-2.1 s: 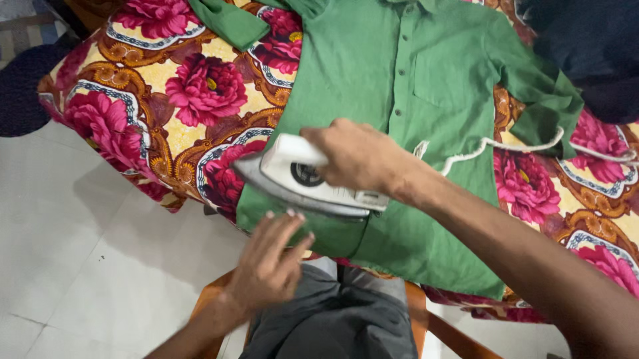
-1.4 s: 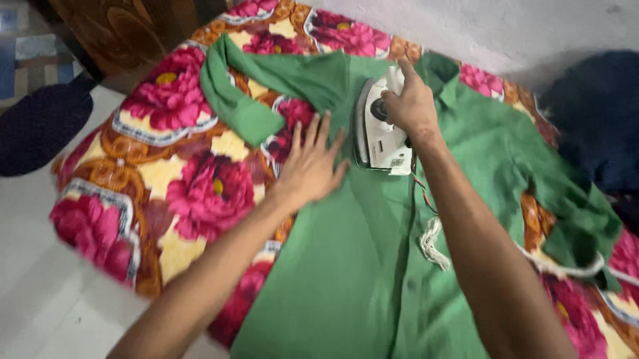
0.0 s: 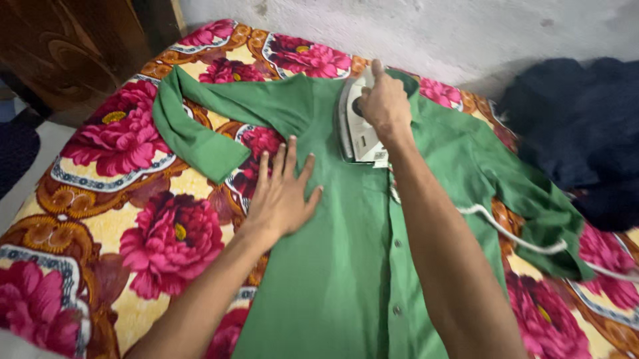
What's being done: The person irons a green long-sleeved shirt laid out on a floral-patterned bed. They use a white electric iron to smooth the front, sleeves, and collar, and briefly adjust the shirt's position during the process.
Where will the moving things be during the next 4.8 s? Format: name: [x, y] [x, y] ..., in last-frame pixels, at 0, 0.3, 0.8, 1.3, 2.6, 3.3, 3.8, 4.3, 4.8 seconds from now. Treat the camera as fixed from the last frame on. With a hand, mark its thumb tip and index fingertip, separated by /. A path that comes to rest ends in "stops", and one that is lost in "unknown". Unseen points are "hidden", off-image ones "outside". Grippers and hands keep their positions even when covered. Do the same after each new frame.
white electric iron: [363, 120] [360, 105] [356, 166] [341, 154] [357, 221] [353, 236] [359, 252] [340, 247] [333, 314]
left hand: [319, 189]/[308, 153] [318, 187]/[300, 144] [299, 176]/[293, 146] [289, 177]/[293, 157] [308, 236]/[308, 186] [302, 330]/[300, 276] outside outside outside
right hand: [365, 93]/[378, 61] [361, 76]/[370, 47] [361, 141]/[363, 106] [344, 122]/[351, 87] [353, 200]/[353, 155] [352, 212]/[350, 169] [354, 230]/[351, 181] [348, 231]/[321, 194] [338, 305]/[320, 270]

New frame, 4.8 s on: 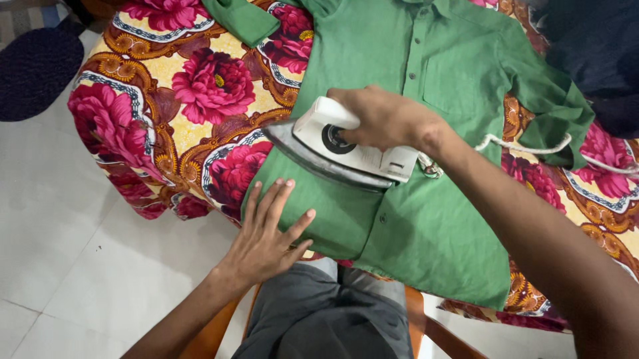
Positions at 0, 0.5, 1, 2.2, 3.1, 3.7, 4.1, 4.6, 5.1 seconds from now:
white electric iron: [341, 147] [333, 177] [371, 82] outside outside [379, 21] [374, 3] outside [386, 1]
left hand: [310, 241]/[312, 208] [297, 229]/[292, 213] [321, 79]/[319, 21] [335, 51]/[329, 15] [336, 50]/[330, 12] [339, 54]/[325, 13] [340, 55]/[326, 16] [339, 47]/[326, 6] [337, 47]/[324, 6]
right hand: [346, 136]/[333, 109] [332, 166]/[320, 139] [365, 55]/[383, 10] outside outside outside outside outside outside

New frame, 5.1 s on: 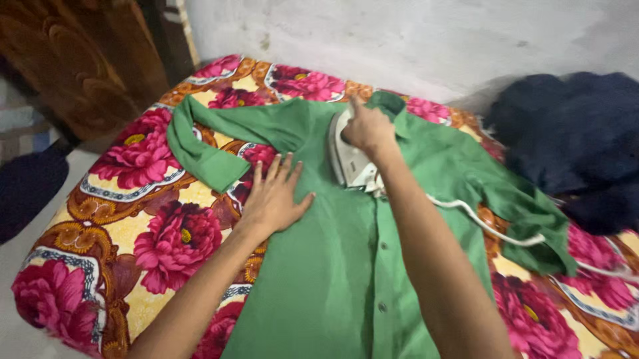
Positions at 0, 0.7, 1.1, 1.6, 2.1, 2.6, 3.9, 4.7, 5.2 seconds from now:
white electric iron: [352, 148] [355, 145] [351, 116] [350, 152] [342, 129] [346, 133] [348, 120] [340, 109] [352, 137]
right hand: [353, 124]/[354, 97] [354, 118]/[360, 95] [351, 89]/[354, 68] [346, 123]/[350, 94] [338, 100]/[340, 76] [341, 108]/[343, 79] [349, 104]/[351, 71] [338, 94]/[340, 60] [353, 122]/[358, 90]

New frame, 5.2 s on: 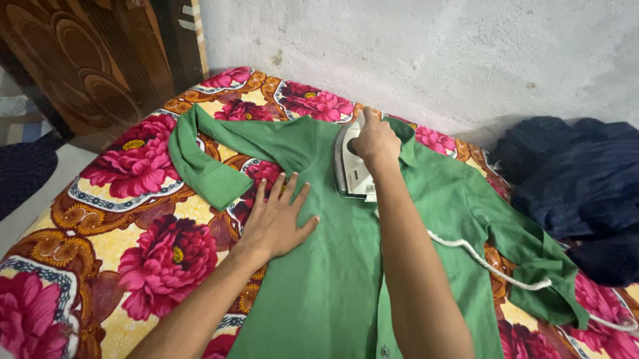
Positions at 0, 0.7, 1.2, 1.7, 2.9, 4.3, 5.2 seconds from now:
white electric iron: [356, 158] [360, 145] [345, 224] [341, 196] [329, 265] [351, 212] [350, 139]
right hand: [360, 143]/[368, 111] [360, 133]/[369, 101] [346, 209]/[338, 159] [347, 179]/[346, 152] [336, 252]/[326, 225] [354, 199]/[375, 181] [352, 121]/[358, 98]

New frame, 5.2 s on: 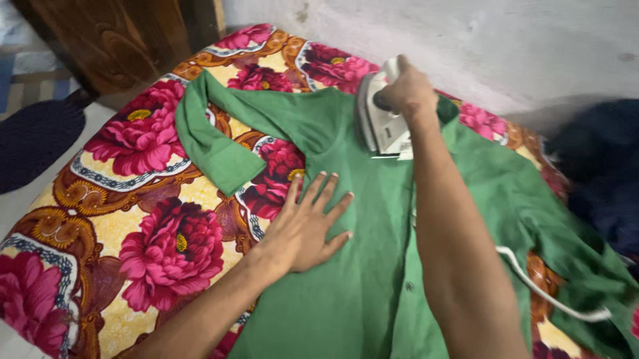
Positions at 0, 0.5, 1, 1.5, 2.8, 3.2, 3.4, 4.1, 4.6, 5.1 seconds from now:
white electric iron: [383, 114] [377, 149] [377, 101] [393, 145] [388, 176] [382, 138] [382, 115] [381, 190] [370, 193] [377, 225]
left hand: [348, 235]/[348, 191] [350, 235]/[333, 182] [351, 226]/[334, 176] [351, 231]/[335, 182] [352, 231]/[341, 183] [355, 226]/[344, 179] [357, 223]/[344, 176] [346, 229]/[339, 180] [313, 343]/[308, 279] [316, 343]/[313, 280]
right hand: [389, 93]/[398, 64] [382, 130]/[393, 87] [382, 85]/[395, 49] [398, 127]/[415, 90] [396, 134]/[405, 117] [385, 90]/[393, 71] [386, 70]/[392, 64] [382, 145]/[392, 124] [368, 153]/[376, 126] [367, 196]/[368, 163]

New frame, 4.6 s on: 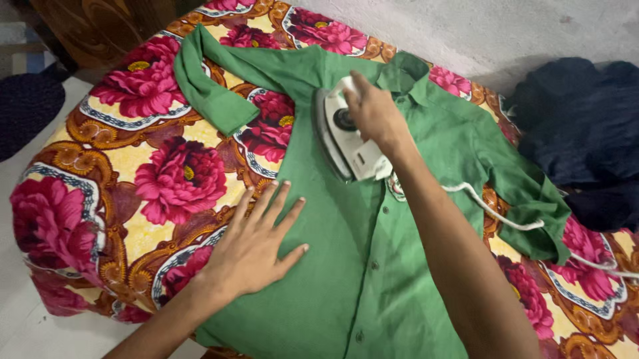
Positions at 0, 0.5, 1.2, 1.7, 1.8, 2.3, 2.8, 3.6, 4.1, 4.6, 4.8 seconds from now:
white electric iron: [350, 132] [357, 155] [355, 150] [332, 206] [329, 215] [315, 261] [306, 276] [354, 128] [361, 85] [358, 106] [355, 124]
left hand: [305, 247]/[299, 196] [307, 248]/[303, 199] [287, 297]/[283, 242] [264, 298]/[269, 261] [263, 303]/[268, 267] [258, 325]/[252, 288] [285, 316]/[262, 288] [323, 168]/[324, 128] [327, 153]/[322, 119] [325, 153]/[313, 114] [322, 153]/[311, 117]
right hand: [348, 92]/[355, 72] [347, 125]/[348, 102] [358, 134]/[357, 113] [345, 192]/[332, 168] [341, 201]/[330, 178] [327, 250]/[319, 224] [312, 264]/[309, 233] [365, 98]/[384, 61] [368, 52]/[377, 25] [363, 81]/[373, 51] [360, 96]/[367, 66]

